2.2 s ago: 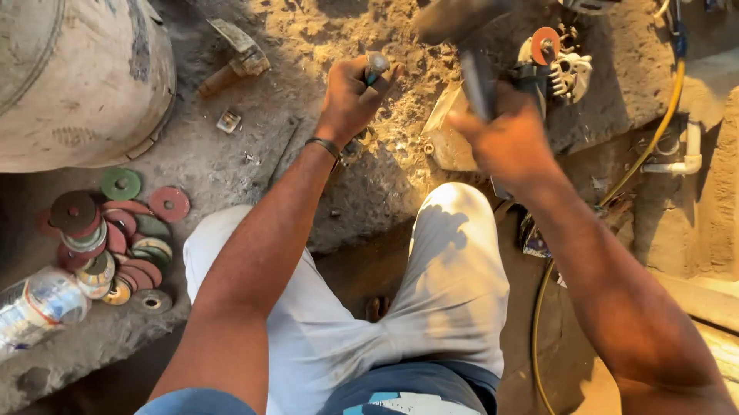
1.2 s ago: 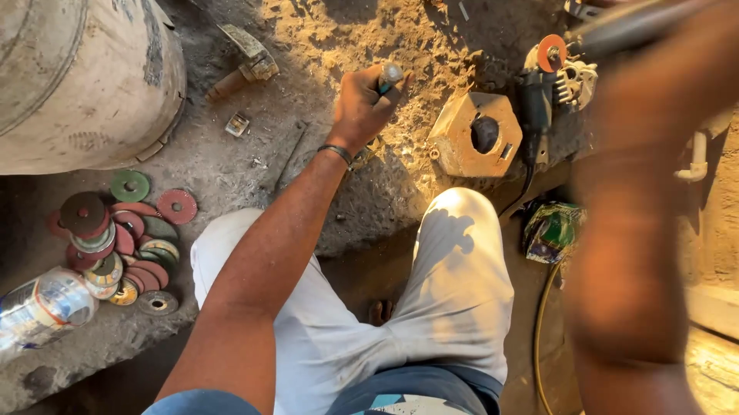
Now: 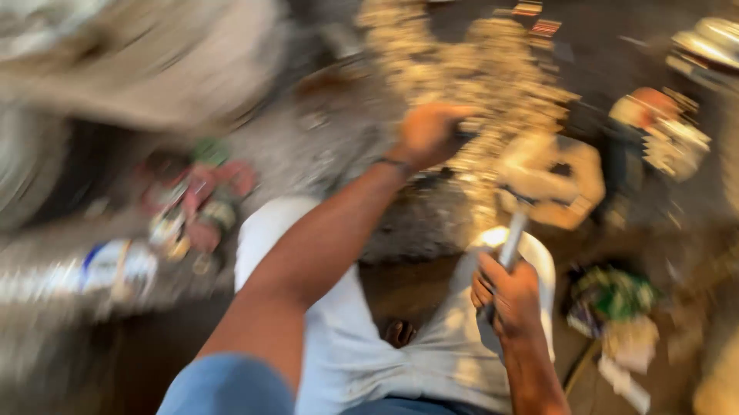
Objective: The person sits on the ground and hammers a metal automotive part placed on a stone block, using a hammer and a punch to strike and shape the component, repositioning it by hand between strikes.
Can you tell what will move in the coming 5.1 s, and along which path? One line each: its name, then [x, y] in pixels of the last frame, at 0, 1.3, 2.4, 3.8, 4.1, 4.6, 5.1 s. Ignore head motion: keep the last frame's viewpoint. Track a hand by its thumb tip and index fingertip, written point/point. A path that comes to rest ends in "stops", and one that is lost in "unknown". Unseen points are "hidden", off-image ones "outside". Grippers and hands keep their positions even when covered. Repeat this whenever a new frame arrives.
steel-handled hammer: [516, 231] [468, 220] [467, 229] [471, 227] [472, 229] [472, 227] [470, 222]
blue steel chisel punch: [460, 130] [114, 237] [90, 255] hidden [342, 170] [343, 186] [349, 175]
small metal automotive part with shaft: [436, 179] [436, 179] [436, 179] [436, 179] [436, 179] [436, 179] [424, 169]
clear plastic bottle with blue label: [72, 274] [26, 383] [131, 393] stops
left hand: [472, 131]/[474, 117] [119, 243]/[113, 221] [98, 226]/[84, 211] [262, 132]/[258, 134] [338, 168]/[343, 163] [369, 188]/[373, 177] [376, 179]/[386, 174]
right hand: [480, 257]/[487, 271] [454, 229]/[446, 227] [446, 236]/[448, 242] [450, 235]/[449, 242] [451, 238]/[447, 241] [454, 240]/[449, 239] [454, 237]/[445, 232]

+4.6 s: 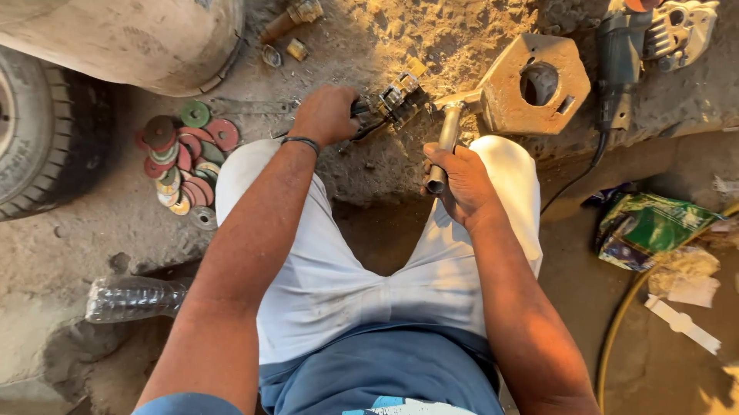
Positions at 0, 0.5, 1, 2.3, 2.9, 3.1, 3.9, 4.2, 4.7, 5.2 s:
blue steel chisel punch: [323, 122] [332, 115] [313, 101] [312, 107] [316, 105] [321, 97] [322, 115] [343, 127] [383, 102] [350, 108]
small metal automotive part with shaft: [393, 101] [403, 95] [386, 68] [377, 67] [380, 67] [394, 66] [392, 93] [389, 97] [378, 88] [366, 78]
left hand: [349, 121]/[352, 110] [357, 115]/[367, 109] [342, 104]/[337, 77] [332, 103]/[339, 93] [342, 94]/[346, 88] [349, 86]/[351, 79] [348, 120]/[351, 101] [358, 133]/[357, 115] [392, 113]/[377, 92] [385, 95]/[356, 100]

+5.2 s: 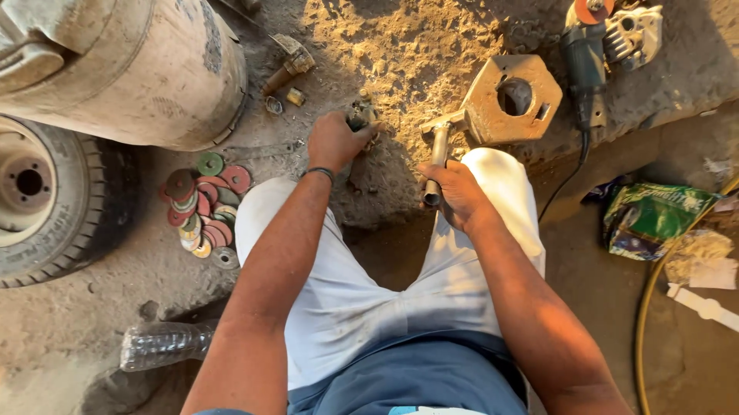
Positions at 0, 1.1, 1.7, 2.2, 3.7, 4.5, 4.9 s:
steel-handled hammer: [440, 148] [439, 148] [439, 150] [440, 150] [417, 149] [411, 153] [406, 155]
blue steel chisel punch: [349, 144] [339, 117] [332, 118] [332, 117] [304, 124] stops
small metal automotive part with shaft: [360, 116] [362, 125] [364, 126] [363, 125] [377, 124] [372, 123] [368, 123]
left hand: [379, 129]/[354, 137] [363, 125]/[346, 117] [366, 127]/[338, 127] [372, 128]/[338, 127] [378, 166]/[356, 157] [375, 166]/[346, 156] [374, 169]/[343, 156]
right hand: [422, 165]/[427, 172] [421, 163]/[427, 171] [421, 164]/[426, 171] [428, 168]/[422, 170] [402, 165]/[415, 167] [397, 165]/[408, 171] [394, 168]/[405, 178]

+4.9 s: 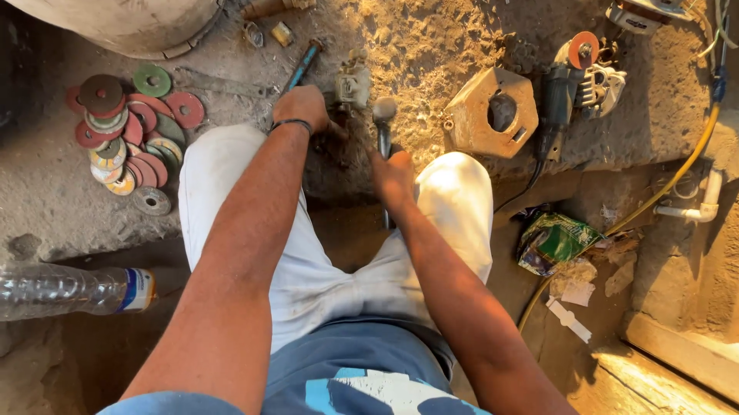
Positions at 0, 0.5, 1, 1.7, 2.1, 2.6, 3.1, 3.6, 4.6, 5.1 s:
steel-handled hammer: [383, 138] [381, 134] [392, 122] [394, 122] [392, 122] [398, 120] [389, 125] [411, 111] [429, 103] [421, 114]
small metal automotive part with shaft: [351, 91] [340, 84] [345, 83] [342, 72] [338, 63] [357, 91] stops
left hand: [345, 142]/[314, 118] [340, 132]/[309, 117] [324, 129]/[316, 119] [327, 115]/[317, 112] [311, 98]/[309, 91] [317, 104]/[316, 78] [326, 102]/[321, 91] [320, 102]/[318, 91] stops
right hand: [368, 148]/[375, 161] [366, 143]/[370, 162] [374, 131]/[376, 149] [377, 132]/[382, 145] [374, 134]/[379, 148] [380, 133]/[386, 150] [376, 142]/[381, 156] [392, 127]/[397, 140] [411, 121]/[417, 136] [404, 131]/[409, 139]

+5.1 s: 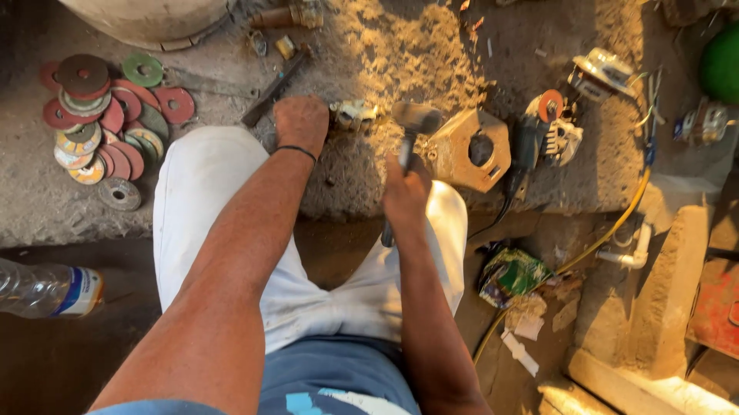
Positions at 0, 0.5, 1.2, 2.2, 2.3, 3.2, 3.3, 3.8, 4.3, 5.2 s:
steel-handled hammer: [409, 144] [400, 150] [470, 142] [419, 139] [436, 140] [355, 136] [355, 148] [371, 127] [415, 112] [400, 129]
small metal automotive part with shaft: [352, 114] [354, 114] [356, 111] [357, 113] [357, 112] [364, 100] [365, 102] [360, 105] [366, 105] [365, 111]
left hand: [307, 121]/[307, 105] [308, 122]/[308, 109] [307, 128]/[308, 106] [307, 129]/[308, 117] [309, 130]/[308, 113] [323, 120]/[325, 118] [325, 118]/[326, 116] [326, 121]/[320, 89] [326, 112]/[324, 101] [324, 131]/[316, 85]
right hand: [392, 158]/[395, 167] [384, 158]/[388, 173] [427, 158]/[425, 173] [396, 150]/[399, 160] [405, 150]/[405, 160] [348, 153]/[358, 154] [345, 159]/[355, 161] [362, 137]/[368, 152] [396, 138]/[399, 151] [387, 149]/[390, 167]

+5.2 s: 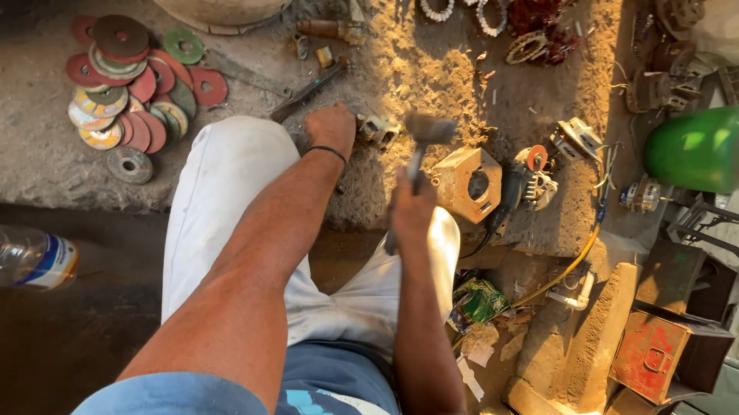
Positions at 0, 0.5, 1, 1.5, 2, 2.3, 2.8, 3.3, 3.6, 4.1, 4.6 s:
steel-handled hammer: [419, 156] [395, 167] [393, 151] [455, 137] [500, 112] [388, 157] [395, 141] [424, 138] [432, 132] [389, 150] [387, 146]
left hand: [336, 142]/[336, 97] [340, 122]/[336, 104] [338, 122]/[343, 99] [332, 136]/[338, 99] [334, 133]/[338, 102] [342, 130]/[340, 108] [333, 128]/[339, 100] [330, 128]/[337, 103] [336, 116]/[341, 95] [336, 119]/[338, 102] [339, 113]/[338, 104]
right hand: [404, 172]/[403, 188] [382, 177]/[388, 196] [380, 169]/[388, 187] [430, 155]/[427, 167] [459, 152]/[451, 161] [384, 181]/[396, 186] [392, 156]/[401, 174] [410, 152]/[412, 165] [421, 154]/[420, 170] [377, 168]/[388, 181] [384, 160]/[394, 166]

